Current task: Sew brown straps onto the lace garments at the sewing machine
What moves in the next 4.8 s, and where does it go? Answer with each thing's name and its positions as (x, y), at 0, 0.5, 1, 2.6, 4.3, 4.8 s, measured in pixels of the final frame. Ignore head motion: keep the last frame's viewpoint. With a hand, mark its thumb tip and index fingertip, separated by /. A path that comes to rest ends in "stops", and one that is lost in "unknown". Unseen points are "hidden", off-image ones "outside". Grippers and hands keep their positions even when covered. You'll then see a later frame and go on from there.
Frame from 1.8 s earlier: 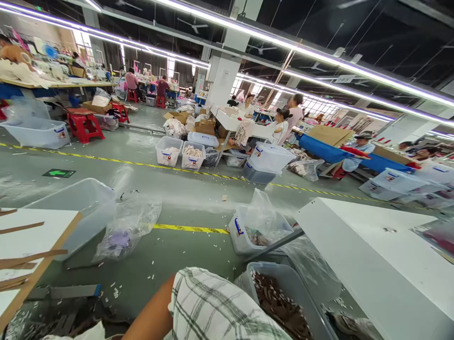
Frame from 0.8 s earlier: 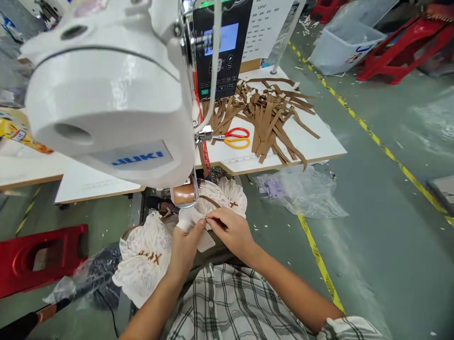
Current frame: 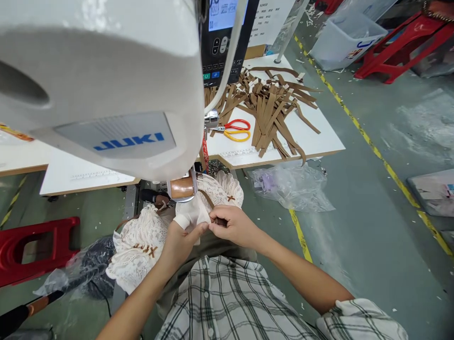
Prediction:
white lace garment with brown straps: (194, 213) (196, 210) (195, 210) (162, 199) (164, 206) (175, 204)
left hand: (207, 223)/(207, 221) (203, 218)/(205, 218) (206, 222)/(209, 223) (180, 222)/(182, 199) (183, 212)/(180, 188) (185, 207)/(184, 184)
right hand: (212, 225)/(215, 228) (215, 217)/(211, 216) (213, 222)/(212, 217) (187, 191)/(194, 192) unknown

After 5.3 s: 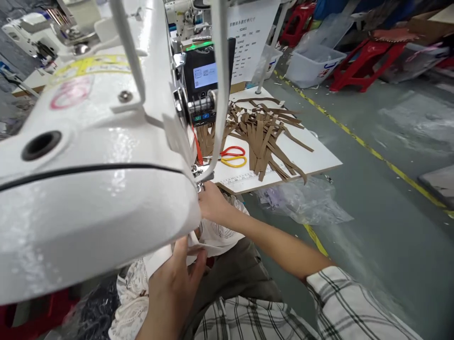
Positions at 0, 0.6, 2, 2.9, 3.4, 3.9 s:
white lace garment with brown straps: (195, 246) (185, 244) (209, 247) (208, 245) (220, 242) (232, 240)
red and yellow scissors: (229, 157) (229, 157) (229, 157) hidden hidden (268, 278)
left hand: (197, 250)/(188, 222) (194, 252)/(183, 225) (204, 257)/(210, 272) (207, 252)/(204, 271) unknown

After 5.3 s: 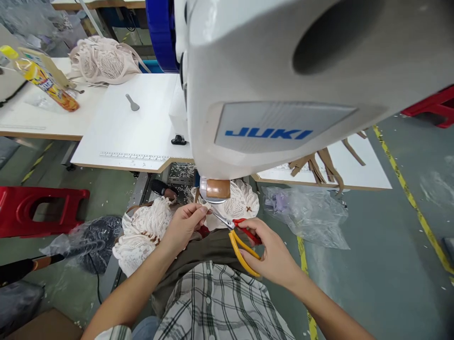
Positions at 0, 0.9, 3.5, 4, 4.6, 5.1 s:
white lace garment with brown straps: (219, 215) (225, 211) (211, 200) (213, 202) (220, 198) (220, 197)
red and yellow scissors: (238, 234) (274, 197) hidden hidden (274, 125) (274, 125)
left hand: (208, 206)/(208, 217) (204, 204)/(207, 215) (214, 212)/(213, 186) (214, 210)/(214, 184) (217, 210)/(216, 185) (217, 208)/(211, 185)
right hand: (242, 247)/(238, 228) (272, 197)/(271, 187) unknown

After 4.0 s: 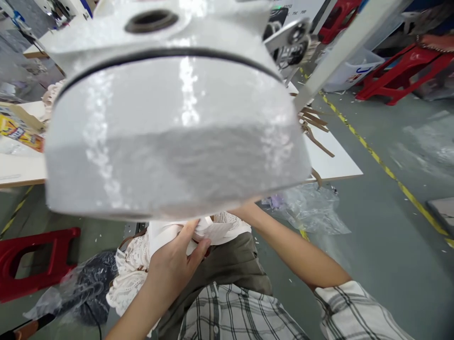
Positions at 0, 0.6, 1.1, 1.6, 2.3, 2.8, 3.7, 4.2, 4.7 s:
white lace garment with brown straps: (199, 230) (203, 227) (201, 226) (197, 230) (206, 246) (241, 245) (229, 239) (227, 238) (263, 259)
left hand: (201, 239)/(196, 211) (204, 239)/(198, 212) (203, 237)/(194, 213) (203, 236)/(190, 212) (234, 285)/(210, 241) (225, 271)/(234, 244) (219, 269)/(226, 280) (217, 269)/(227, 278) (207, 244)/(202, 227)

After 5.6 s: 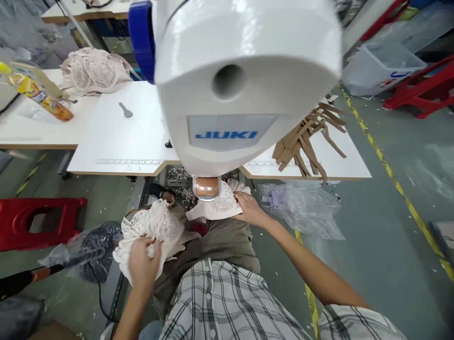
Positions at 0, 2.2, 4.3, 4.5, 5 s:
white lace garment with brown straps: (219, 203) (276, 197) hidden hidden hidden
white lace garment with brown straps: (155, 231) (298, 245) (271, 248) (247, 239) (239, 223)
left hand: (160, 239)/(157, 240) (271, 221)/(257, 212) unknown
right hand: (232, 214)/(232, 194) (260, 226)/(263, 230) (231, 237)/(222, 237) (225, 227)/(218, 227) (228, 208)/(229, 217)

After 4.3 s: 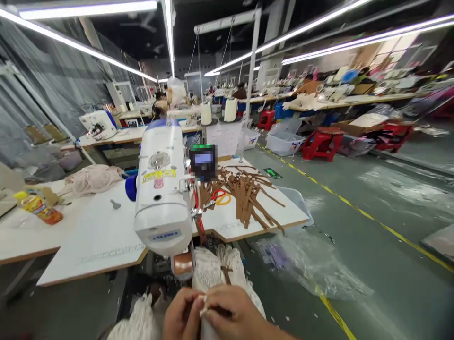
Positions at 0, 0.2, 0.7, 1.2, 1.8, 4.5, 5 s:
white lace garment with brown straps: (209, 297) (206, 301) (204, 298) (207, 297) (196, 287) (202, 272) (200, 277)
right hand: (205, 310)/(202, 315) (201, 301)/(196, 303) (202, 280)/(206, 290) (205, 289)/(205, 297) (192, 263)/(202, 265) unknown

